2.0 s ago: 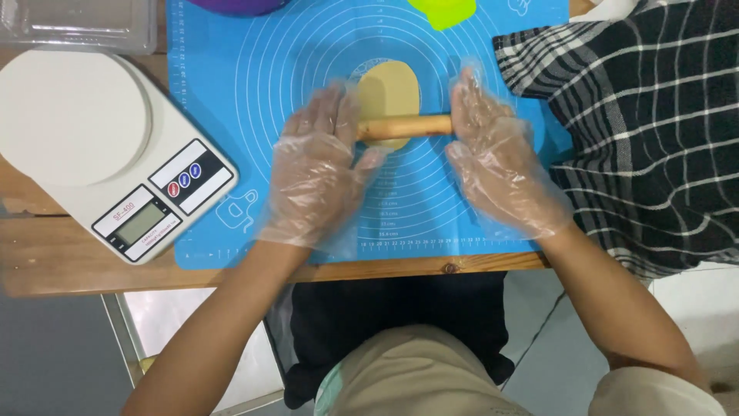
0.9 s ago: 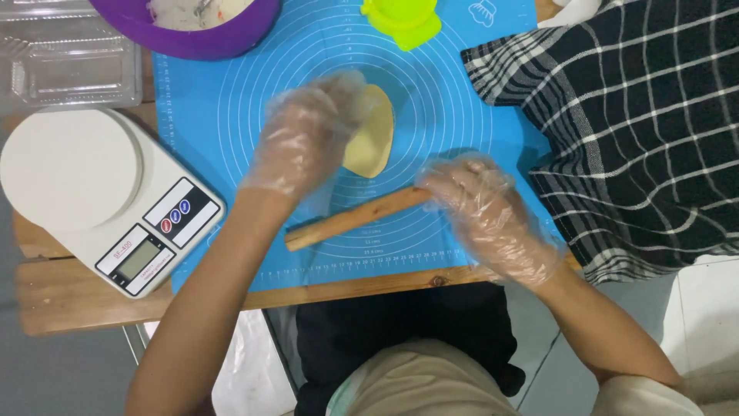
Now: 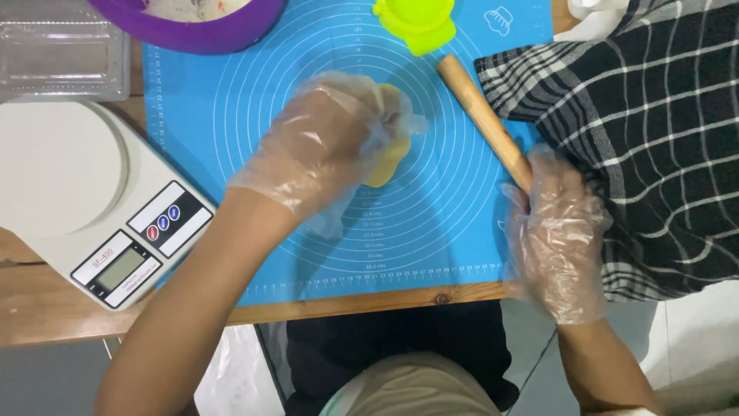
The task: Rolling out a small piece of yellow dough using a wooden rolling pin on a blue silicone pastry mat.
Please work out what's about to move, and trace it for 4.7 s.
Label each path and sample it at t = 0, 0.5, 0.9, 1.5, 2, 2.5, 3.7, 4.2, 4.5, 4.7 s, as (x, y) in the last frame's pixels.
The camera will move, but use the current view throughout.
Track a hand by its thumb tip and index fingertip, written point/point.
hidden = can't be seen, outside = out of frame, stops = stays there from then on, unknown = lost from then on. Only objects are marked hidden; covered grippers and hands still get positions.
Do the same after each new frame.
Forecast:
wooden rolling pin: (508, 153) (504, 144) (504, 144) (499, 144) (436, 149) (374, 164) (379, 145) (382, 131) (383, 110) (382, 107)
piece of yellow dough: (381, 136) (386, 145) (362, 147) (361, 147) (354, 149) stops
left hand: (378, 127)/(377, 140) (350, 126)/(357, 123) (358, 143)/(347, 119) (394, 222)/(376, 150) (332, 177)/(306, 192) (366, 200)/(328, 126) (357, 150)/(329, 83) (355, 125)/(332, 63) (363, 76)/(336, 25) (360, 79)/(337, 25)
right hand: (509, 198)/(527, 156) (420, 147)/(422, 119) (415, 147)/(413, 119) (502, 180)/(513, 139) (457, 177)/(460, 145) (421, 177)/(428, 122) (432, 129)/(439, 68) (434, 96)/(450, 34) (443, 48)/outside (472, 66)/(477, 7)

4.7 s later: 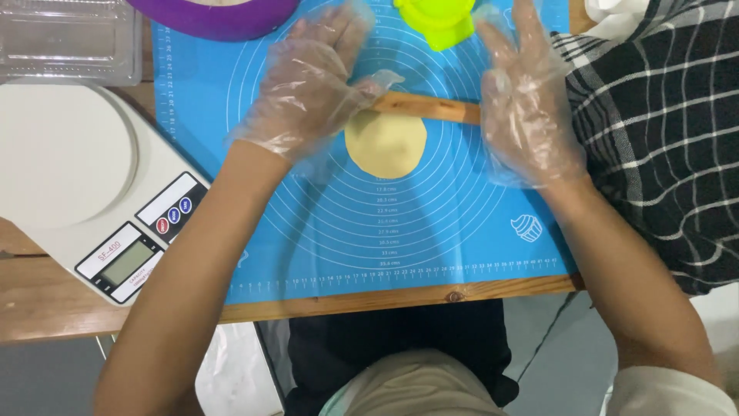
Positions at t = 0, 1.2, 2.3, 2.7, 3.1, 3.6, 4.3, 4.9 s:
wooden rolling pin: (406, 104) (396, 139) (403, 136) (401, 126) (411, 91) (395, 104) (385, 124) (376, 93)
left hand: (384, 75)/(361, 18) (387, 150)/(361, 80) (376, 129)/(361, 59) (376, 111)/(364, 43) (397, 52)/(361, 12) (348, 82)/(325, 130) (375, 141)/(336, 85) (357, 71)/(312, 35)
right hand: (502, 65)/(511, 5) (451, 134)/(455, 74) (442, 138)/(457, 65) (447, 106)/(460, 43) (479, 43)/outside (440, 100)/(446, 76) (419, 99)/(412, 40) (402, 42)/(416, 65)

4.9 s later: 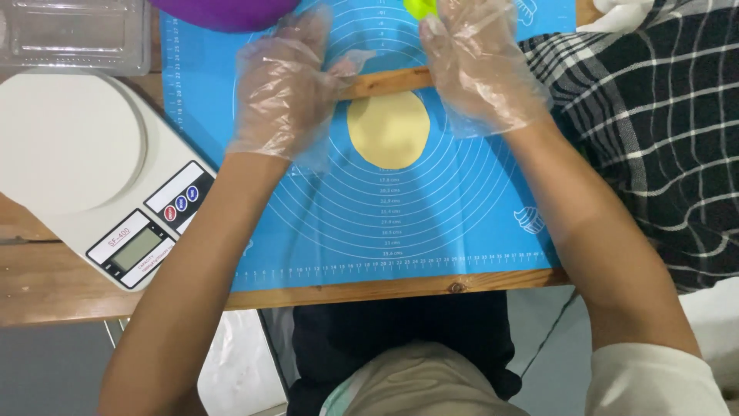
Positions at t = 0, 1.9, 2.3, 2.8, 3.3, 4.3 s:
wooden rolling pin: (383, 82) (420, 79) (409, 75) (394, 88) (398, 119) (396, 167)
left hand: (365, 61)/(320, 25) (408, 24)/(361, 7) (367, 56)/(348, 86) (379, 58)/(335, 65) (367, 130)/(350, 69) (383, 235)/(354, 165)
right hand: (410, 29)/(423, 54) (499, 35)/(519, 22) (441, 103)/(453, 75) (456, 74)/(459, 31) (454, 122)/(458, 76) (441, 195)/(457, 147)

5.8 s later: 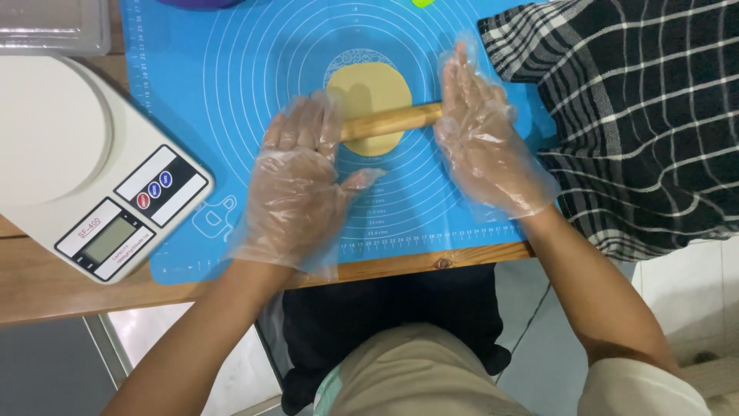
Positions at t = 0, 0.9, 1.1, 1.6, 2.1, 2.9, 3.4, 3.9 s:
wooden rolling pin: (388, 121) (390, 137) (390, 152) (381, 110) (371, 95) (372, 137) (377, 155) (371, 125)
left hand: (378, 175)/(337, 95) (381, 202)/(349, 124) (383, 224)/(352, 150) (357, 108)/(326, 60) (332, 75)/(303, 16) (346, 149)/(315, 77) (342, 178)/(316, 109) (356, 130)/(307, 53)
right hand: (440, 108)/(446, 63) (454, 151)/(453, 99) (449, 176)/(456, 117) (442, 90)/(433, 44) (419, 72)/(421, 18) (423, 161)/(421, 104) (424, 197)/(425, 139) (428, 130)/(413, 86)

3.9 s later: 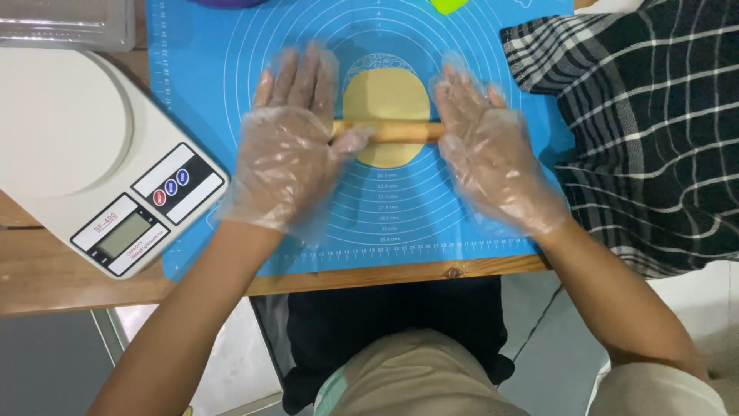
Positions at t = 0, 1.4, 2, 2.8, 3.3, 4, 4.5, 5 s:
wooden rolling pin: (388, 132) (395, 113) (400, 68) (403, 148) (413, 176) (541, 173) (546, 139) (539, 132)
piece of yellow dough: (386, 118) (386, 118) (386, 118) (386, 118) (386, 118) (389, 121) (392, 119) (399, 133)
left hand: (374, 137)/(329, 57) (377, 108)/(354, 35) (372, 18)/(347, 20) (396, 190)/(357, 113) (391, 257)/(364, 188) (419, 67)/(390, 69) (380, 64)/(390, 77) (388, 111)/(406, 115)
right hand: (444, 139)/(432, 94) (430, 107)/(438, 34) (464, 14)/(467, 22) (454, 159)/(460, 104) (491, 196)/(480, 152) (562, 216)/(564, 181) (547, 183)/(570, 154) (413, 161)/(420, 137)

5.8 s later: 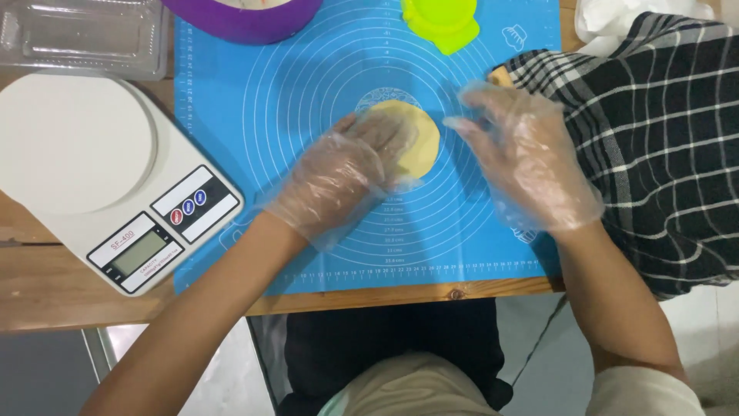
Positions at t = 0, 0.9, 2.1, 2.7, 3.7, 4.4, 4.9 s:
wooden rolling pin: (540, 159) (426, 161) (422, 117) (424, 103) (424, 119) (424, 149) (431, 176)
left hand: (406, 179)/(406, 125) (391, 175)/(379, 99) (388, 86)/(361, 39) (396, 61)/(345, 31) (386, 87)/(360, 32) (392, 157)/(366, 91) (391, 213)/(374, 149)
right hand: (449, 118)/(458, 95) (448, 181)/(452, 158) (472, 82)/(491, 31) (469, 62)/(489, 18) (471, 85)/(489, 32) (470, 151)/(484, 95) (477, 205)/(483, 154)

